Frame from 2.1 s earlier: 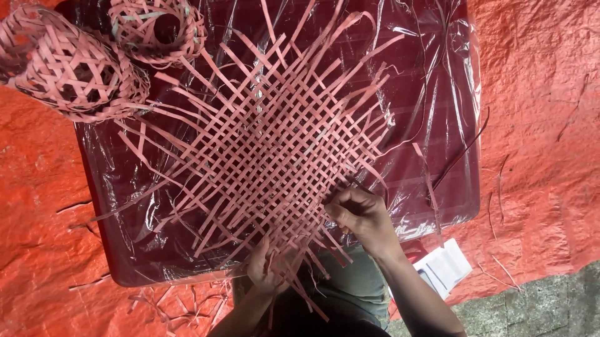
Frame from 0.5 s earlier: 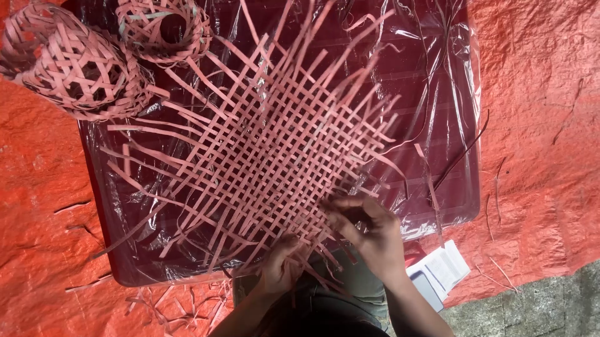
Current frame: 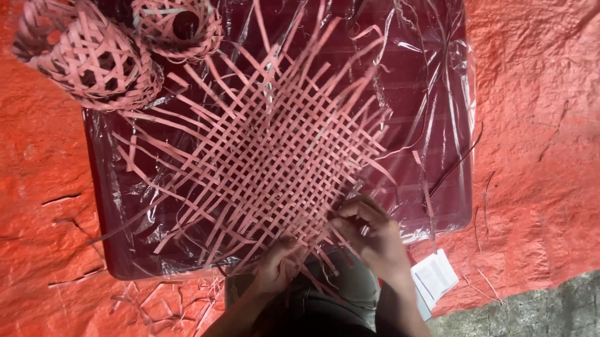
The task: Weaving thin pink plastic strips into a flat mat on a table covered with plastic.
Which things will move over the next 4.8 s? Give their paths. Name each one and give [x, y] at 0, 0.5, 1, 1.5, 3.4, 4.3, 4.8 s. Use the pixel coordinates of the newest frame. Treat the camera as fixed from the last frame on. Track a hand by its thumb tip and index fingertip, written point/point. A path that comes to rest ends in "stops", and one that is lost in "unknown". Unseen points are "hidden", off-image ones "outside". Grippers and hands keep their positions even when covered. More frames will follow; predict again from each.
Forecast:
pink woven strip mat: [283, 155] [296, 160] [289, 161] [286, 161] [266, 167] [273, 171] [275, 171]
left hand: [290, 254]/[296, 242] [300, 258]/[304, 246] [297, 259]/[303, 247] [298, 257]/[305, 245] [320, 247]/[310, 237] [306, 248]/[314, 239] [303, 255]/[323, 241]
right hand: [334, 225]/[336, 220] [342, 225]/[345, 207] [342, 202]/[322, 205] [332, 188]/[317, 189] [320, 174]/[315, 179] [321, 201]/[332, 196] [316, 197]/[317, 189]

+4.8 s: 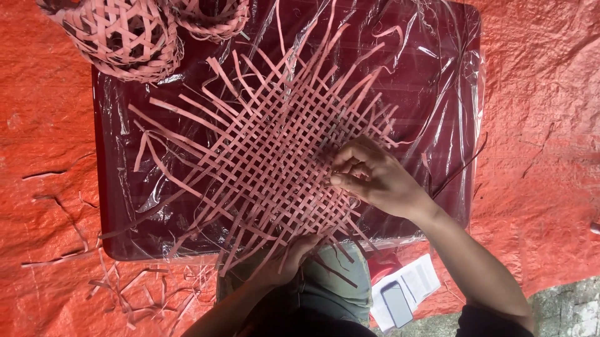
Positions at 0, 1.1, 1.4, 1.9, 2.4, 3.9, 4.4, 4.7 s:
pink woven strip mat: [288, 158] [289, 152] [297, 153] [302, 154] [303, 152] stops
left hand: [306, 245]/[326, 233] [306, 251]/[316, 236] [310, 250]/[316, 234] [310, 250]/[316, 235] [299, 221]/[320, 222] [306, 248]/[321, 236] [306, 251]/[319, 238] [302, 255]/[310, 239]
right hand: [333, 185]/[333, 178] [353, 212]/[358, 196] [372, 236]/[371, 227] [362, 248]/[358, 240] [344, 232]/[345, 221] [340, 227]/[342, 223] [335, 213]/[345, 217] [338, 220]/[347, 210]

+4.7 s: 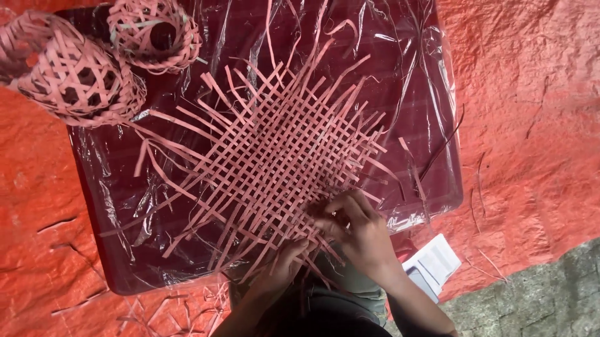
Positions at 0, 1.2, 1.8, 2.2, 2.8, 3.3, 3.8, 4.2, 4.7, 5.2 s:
pink woven strip mat: [281, 160] [281, 163] [283, 160] [301, 157] [291, 156] [290, 156] [291, 158] [296, 154] stops
left hand: [301, 261]/[305, 245] [309, 257]/[311, 239] [308, 246]/[319, 228] [309, 261]/[315, 242] [304, 257]/[311, 242] [302, 259]/[310, 242] [308, 263]/[310, 243] [304, 258]/[309, 242] [302, 249]/[305, 237] [307, 249]/[305, 237]
right hand: [318, 225]/[327, 213] [323, 221]/[320, 213] [317, 229]/[309, 216] [324, 225]/[329, 209] [342, 225]/[344, 214] [332, 231]/[329, 226] [334, 238]/[330, 231] [332, 236]/[328, 234] [350, 261]/[345, 252] [337, 245]/[336, 233]

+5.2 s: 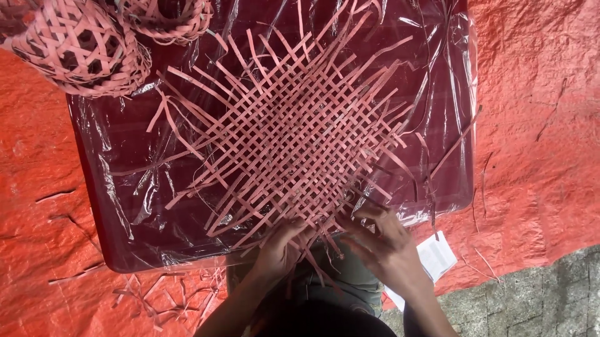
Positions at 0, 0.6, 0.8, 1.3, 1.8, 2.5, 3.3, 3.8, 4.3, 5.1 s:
left hand: [309, 240]/[308, 228] [301, 242]/[311, 224] [307, 227]/[324, 232] [307, 244]/[316, 226] [300, 240]/[313, 225] [311, 244]/[321, 230] [305, 247]/[315, 232] [307, 244]/[312, 231] stops
right hand: [341, 240]/[341, 228] [343, 260]/[336, 251] [330, 270]/[319, 256] [360, 244]/[333, 238] [341, 245]/[327, 243] [329, 234]/[332, 237] [326, 226]/[331, 227] [326, 219]/[329, 225] [322, 206]/[321, 209] [326, 218]/[337, 207]

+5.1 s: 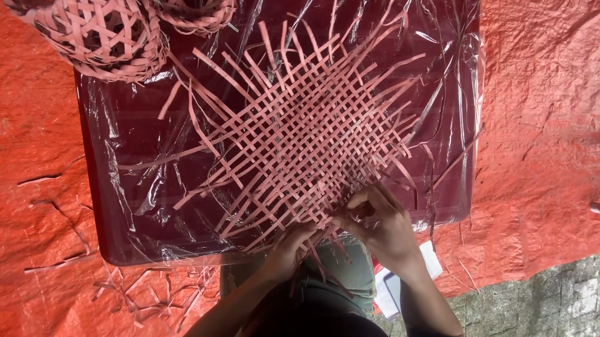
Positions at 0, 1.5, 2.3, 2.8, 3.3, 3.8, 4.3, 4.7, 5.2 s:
left hand: [306, 242]/[315, 229] [309, 228]/[312, 231] [308, 220]/[328, 221] [301, 216]/[326, 222] [310, 221]/[325, 220] [307, 243]/[321, 225] [311, 220]/[325, 219] [310, 221]/[324, 218] [309, 218]/[328, 217]
right hand: [337, 222]/[348, 211] [345, 261]/[340, 241] [335, 245]/[334, 240] [335, 229]/[342, 233] [331, 234]/[336, 232] [330, 220]/[339, 229] [338, 221]/[347, 232] [338, 217]/[345, 230] [333, 212]/[340, 219]

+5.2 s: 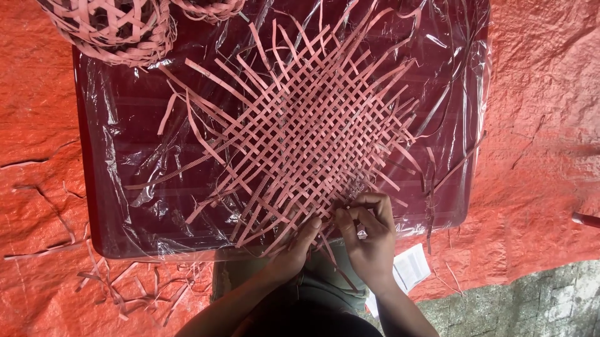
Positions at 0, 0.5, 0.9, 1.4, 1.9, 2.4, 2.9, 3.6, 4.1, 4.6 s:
left hand: [311, 216]/[329, 216] [315, 232]/[324, 219] [317, 223]/[328, 214] [316, 235]/[322, 227] [316, 232]/[322, 221] [316, 222]/[327, 214] [320, 222]/[344, 217] [317, 219]/[334, 212] [321, 217]/[336, 206] [324, 219]/[341, 207]
right hand: [337, 211]/[344, 219] [335, 213]/[338, 217] [335, 210]/[340, 214] [337, 225]/[344, 222] [351, 217]/[335, 206] [354, 215]/[329, 212] [336, 215]/[329, 206] [354, 211]/[332, 202] [352, 206]/[332, 200] [346, 204]/[330, 201]

